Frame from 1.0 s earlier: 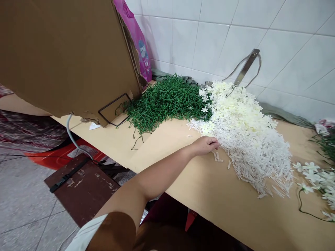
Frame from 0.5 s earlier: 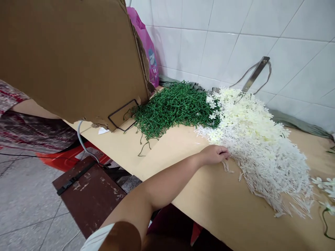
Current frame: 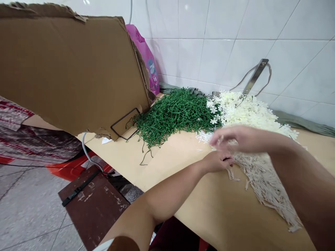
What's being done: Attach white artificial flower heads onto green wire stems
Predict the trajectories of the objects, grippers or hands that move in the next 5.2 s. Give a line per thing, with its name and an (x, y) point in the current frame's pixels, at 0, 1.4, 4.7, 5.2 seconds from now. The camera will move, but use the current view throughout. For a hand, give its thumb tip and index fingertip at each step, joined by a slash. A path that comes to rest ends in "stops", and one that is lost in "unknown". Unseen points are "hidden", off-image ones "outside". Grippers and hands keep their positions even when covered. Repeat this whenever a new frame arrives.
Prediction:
green wire stem: (227, 159) (243, 159) (214, 167) (214, 167)
left hand: (235, 163)/(232, 167) (235, 156)/(237, 154) outside (215, 152)/(217, 146)
right hand: (214, 142)/(212, 139) (248, 164)/(244, 157) (241, 165)/(234, 162) (241, 168)/(237, 168)

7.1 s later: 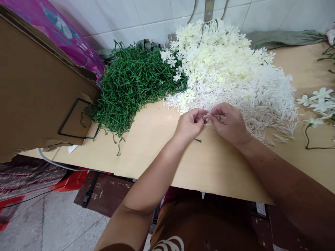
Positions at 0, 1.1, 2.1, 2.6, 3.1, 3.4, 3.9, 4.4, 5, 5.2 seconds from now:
green wire stem: (197, 139) (197, 139) (199, 124) (194, 134) stops
white artificial flower head: (207, 116) (208, 116) (215, 115) (211, 115) (208, 116) (207, 117) (204, 119) (207, 117) stops
left hand: (203, 120)/(208, 114) (208, 115)/(206, 116) (202, 118)/(200, 119) (211, 115)/(204, 118) (211, 118)/(203, 121) (209, 117)/(202, 120) (205, 118)/(201, 120) (209, 115)/(203, 119) (205, 116)/(204, 121) (205, 116)/(203, 122)
right hand: (211, 116)/(212, 116) (204, 117)/(210, 111) (209, 113)/(214, 115) (209, 114)/(212, 116) (205, 116)/(212, 118) (203, 118)/(211, 119) (200, 120)/(208, 121) (203, 119)/(208, 117) (206, 115)/(212, 118) (205, 115)/(213, 119)

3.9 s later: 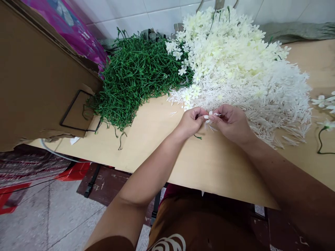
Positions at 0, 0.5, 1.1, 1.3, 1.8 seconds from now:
white artificial flower head: (209, 117) (213, 114) (216, 113) (215, 113) (213, 115)
right hand: (206, 117)/(214, 119) (209, 117)/(215, 115) (213, 113)/(218, 116) (212, 113)/(220, 117) (208, 116)/(217, 118)

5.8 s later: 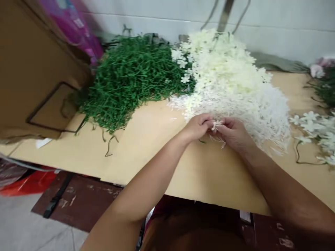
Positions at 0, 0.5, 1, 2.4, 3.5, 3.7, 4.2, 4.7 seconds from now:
green wire stem: (202, 141) (200, 142) (201, 141) (235, 143) (199, 177) (209, 171) (208, 153) (209, 153)
white artificial flower head: (215, 126) (217, 124) (221, 122) (253, 147) (204, 197) (223, 179) (234, 160) (235, 153)
left hand: (218, 123)/(215, 128) (222, 120)/(211, 127) (225, 121)/(212, 131) (231, 149)/(231, 144) (218, 176)/(207, 164) (220, 159)/(217, 160) (216, 138)/(216, 139) (197, 100)/(197, 95)
right hand: (216, 127)/(222, 129) (216, 125)/(219, 127) (223, 124)/(222, 126) (251, 145)/(261, 151) (233, 158)/(221, 149) (229, 146)/(222, 146) (231, 125)/(233, 124) (228, 125)/(228, 126)

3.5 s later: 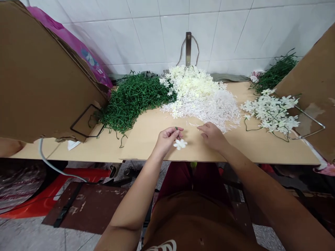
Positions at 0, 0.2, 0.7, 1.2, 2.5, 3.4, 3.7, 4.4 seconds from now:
green wire stem: (177, 137) (186, 138) (188, 133) stops
white artificial flower head: (180, 144) (193, 139) (204, 133) (203, 129) stops
white artificial flower head: hidden hidden hidden (178, 102) (194, 111) stops
left hand: (184, 130)/(182, 131) (190, 129)/(189, 130) (191, 122)/(191, 123) (178, 104)/(179, 101) (195, 110)/(193, 110) (195, 112)/(194, 111) (198, 112)/(198, 111) (197, 110)/(193, 112)
right hand: (204, 134)/(197, 130) (202, 127)/(199, 129) (197, 112)/(198, 111) (195, 112)/(196, 113) (196, 115)/(198, 117) (195, 114)/(198, 117) (196, 115)/(199, 117) (195, 113)/(197, 114)

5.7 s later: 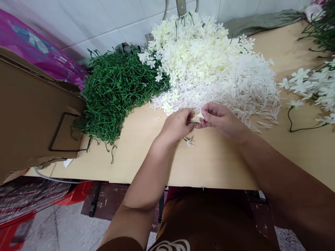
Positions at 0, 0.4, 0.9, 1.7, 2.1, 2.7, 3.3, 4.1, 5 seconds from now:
green wire stem: (185, 137) (188, 133) (192, 128) (188, 133) (186, 133) (185, 134) (185, 134) (190, 129) (192, 132)
white artificial flower head: (190, 142) (203, 133) (204, 127) (195, 139) (192, 138) (193, 140) (197, 139) (203, 131) (205, 136)
left hand: (191, 125)/(191, 122) (189, 123)/(189, 123) (191, 116)/(192, 115) (202, 112)/(200, 115) (201, 111)/(200, 115) (196, 114)/(195, 118) (194, 117)/(194, 119) (198, 108)/(197, 117) (203, 111)/(196, 120)
right hand: (195, 115)/(203, 117) (197, 110)/(205, 113) (201, 109)/(206, 113) (200, 110)/(206, 113) (200, 110)/(207, 113) (198, 113)/(204, 113) (196, 116)/(202, 117) (193, 111)/(202, 111) (193, 115)/(203, 115)

